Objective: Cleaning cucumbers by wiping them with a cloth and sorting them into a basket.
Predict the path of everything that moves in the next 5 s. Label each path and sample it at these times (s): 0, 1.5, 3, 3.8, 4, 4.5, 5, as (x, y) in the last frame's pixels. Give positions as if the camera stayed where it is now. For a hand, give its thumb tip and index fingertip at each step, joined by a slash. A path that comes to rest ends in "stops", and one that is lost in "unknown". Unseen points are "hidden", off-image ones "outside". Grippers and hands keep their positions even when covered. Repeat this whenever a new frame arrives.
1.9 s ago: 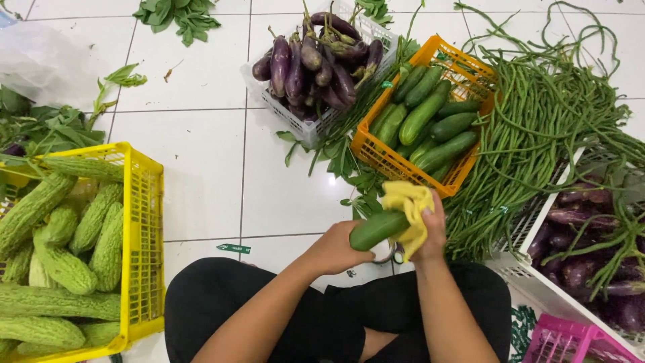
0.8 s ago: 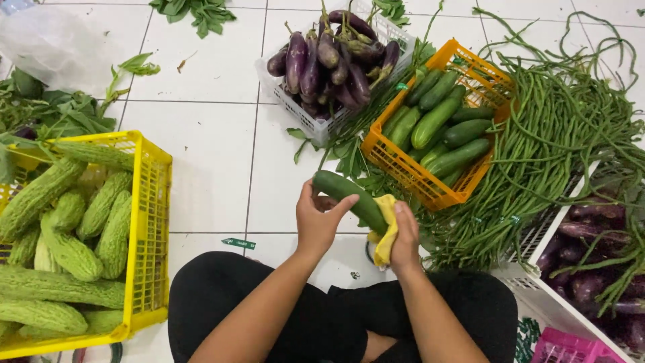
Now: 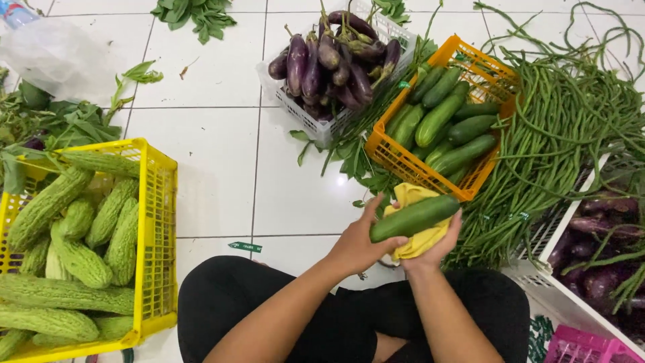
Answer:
long green cucumber: (414, 218) (414, 219) (413, 215) (381, 215) (378, 210) (385, 217) (407, 218)
yellow cloth: (419, 226) (461, 205) (445, 205) (450, 224) (432, 213) (379, 254) (440, 207)
left hand: (406, 240)/(379, 196) (402, 240)/(393, 207) (390, 244)/(382, 233) (370, 207)/(362, 215) (384, 222)/(364, 192) (398, 231)/(380, 211) (408, 237)/(398, 202)
right hand: (463, 206)/(427, 193) (488, 197)/(470, 187) (426, 211)/(446, 185) (462, 225)/(445, 214) (431, 197)/(431, 200) (412, 226)/(383, 211) (488, 211)/(456, 184)

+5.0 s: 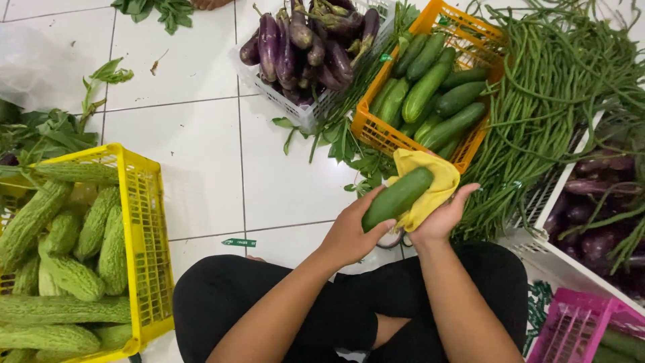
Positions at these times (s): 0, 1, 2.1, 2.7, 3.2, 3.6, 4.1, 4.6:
long green cucumber: (398, 198) (461, 85) (475, 53) stops
yellow cloth: (428, 185) (420, 151) (490, 290) (453, 288) (453, 288) (453, 288) (453, 288) (400, 298)
green cucumber with pale tip: hidden hidden outside outside outside outside (450, 292) (365, 220)
left hand: (394, 221)/(383, 184) (360, 183)/(367, 180) (478, 304)/(485, 303) (450, 325)/(448, 315) (439, 318)/(438, 309) (439, 325)/(440, 316) (432, 302)/(444, 260) (393, 247)/(388, 232)
right hand: (478, 184)/(444, 159) (407, 97)/(436, 107) (542, 282)/(540, 265) (599, 355)/outside (626, 353)/(644, 343) outside (501, 330)/(470, 284) (413, 317)/(420, 286)

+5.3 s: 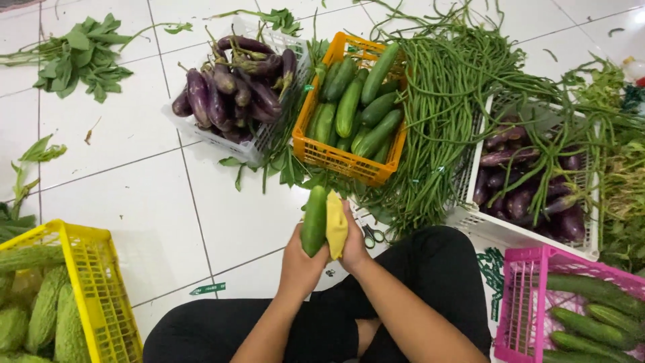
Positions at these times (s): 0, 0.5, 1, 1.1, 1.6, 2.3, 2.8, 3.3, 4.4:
yellow cloth: (336, 224) (370, 204) (363, 198) (340, 214) (364, 197) (354, 216) (338, 223) (325, 222) (318, 254)
green cucumber with pale tip: (314, 221) (320, 216) (347, 233) (332, 223) (335, 228) (328, 222) (309, 217) (302, 218) (303, 217)
left hand: (324, 240)/(319, 232) (334, 237)/(321, 221) (351, 258)/(341, 224) (338, 248)/(321, 223) (327, 247)/(317, 214) (323, 242)/(309, 206) (298, 230)/(296, 229) (305, 233)/(284, 215) (305, 221)/(289, 211)
right hand: (349, 203)/(328, 202) (354, 199)/(348, 187) (378, 195)/(378, 180) (354, 210)/(355, 200) (372, 187)/(363, 189) (346, 209)/(327, 211) (337, 220)/(321, 221) (324, 224)/(310, 225) (325, 225)/(314, 225)

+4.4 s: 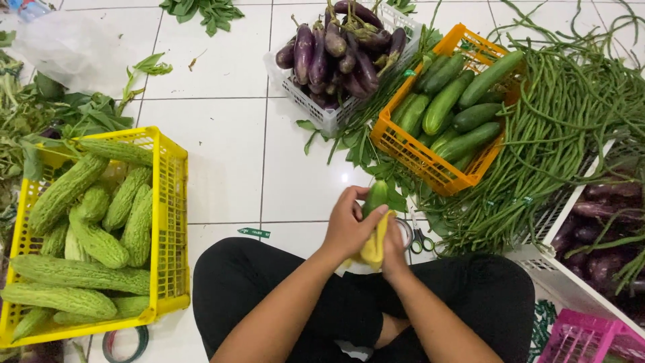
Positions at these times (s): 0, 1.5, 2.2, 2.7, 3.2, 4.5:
yellow cloth: (373, 245) (423, 221) (426, 231) (412, 221) (432, 221) (403, 222)
green cucumber with pale tip: (375, 205) (408, 221) (392, 244) (390, 241) (398, 238) (378, 214)
left hand: (386, 209)/(370, 194) (415, 256)/(398, 207) (393, 265)/(391, 256) (390, 262)/(384, 241) (390, 261)/(385, 244) (391, 226)/(372, 205)
right hand: (393, 220)/(380, 216) (417, 200)/(418, 200) (432, 201)/(423, 220) (417, 198)/(415, 200) (431, 196)/(418, 202) (421, 193)/(407, 195)

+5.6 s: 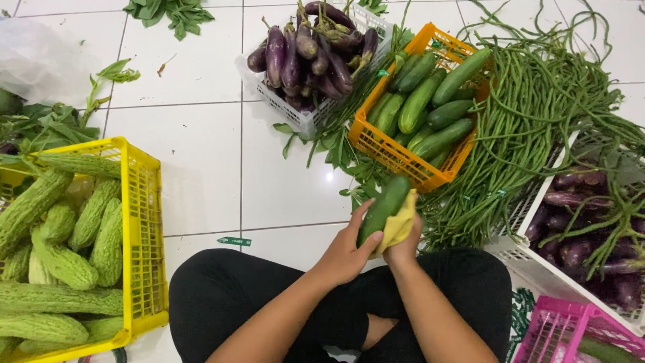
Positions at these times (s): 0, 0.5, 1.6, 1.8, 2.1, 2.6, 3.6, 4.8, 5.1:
yellow cloth: (399, 224) (423, 244) (421, 240) (408, 229) (428, 237) (430, 239) (428, 227) (367, 236) (398, 215)
green cucumber with pale tip: (384, 210) (385, 248) (384, 248) (382, 243) (387, 249) (389, 249) (387, 241) (338, 205) (339, 210)
left hand: (377, 229)/(369, 199) (385, 267)/(380, 266) (383, 277)/(374, 271) (378, 269)/(371, 256) (384, 277)/(375, 270) (378, 275)/(373, 264) (389, 253)/(381, 264) (359, 213)/(346, 200) (345, 204)/(335, 193)
right hand: (420, 200)/(396, 202) (440, 228)/(422, 238) (422, 218)/(422, 229) (407, 198)/(411, 213) (436, 215)/(427, 234) (443, 213)/(432, 224) (435, 202)/(425, 202) (369, 203)/(360, 201) (410, 186)/(388, 181)

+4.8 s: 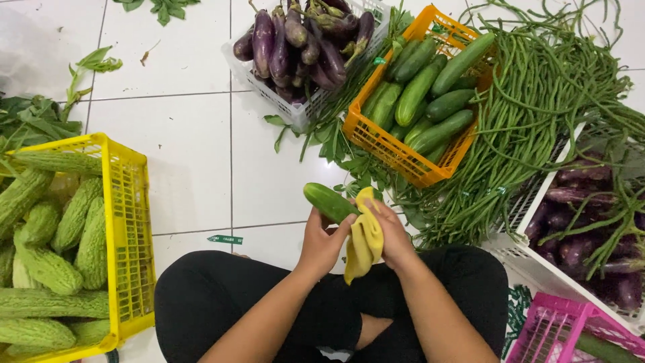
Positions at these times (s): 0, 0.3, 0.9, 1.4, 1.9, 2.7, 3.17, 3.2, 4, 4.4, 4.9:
yellow cloth: (364, 236) (396, 214) (383, 217) (421, 242) (422, 243) (383, 215) (394, 213) (388, 212) (361, 252) (364, 234) (384, 217)
green cucumber with pale tip: (333, 205) (334, 210) (370, 217) (383, 251) (383, 253) (369, 237) (375, 237) (372, 235) (350, 212) (339, 206) (372, 226)
left hand: (355, 214)/(342, 200) (340, 205)/(330, 192) (374, 236)/(361, 208) (381, 262)/(383, 260) (384, 266)/(372, 275) (368, 268)/(353, 235) (371, 264)/(357, 231) (364, 258)/(351, 222) (363, 221)/(345, 198) (345, 208)/(334, 187) (374, 239)/(375, 201)
right hand: (365, 202)/(356, 200) (410, 184)/(387, 178) (403, 187)/(374, 187) (433, 225)/(421, 216) (427, 225)/(417, 220) (378, 188)/(382, 192) (398, 190)/(395, 193) (389, 187)/(391, 191) (359, 207)/(359, 197) (376, 202)/(364, 219) (410, 201)/(380, 199)

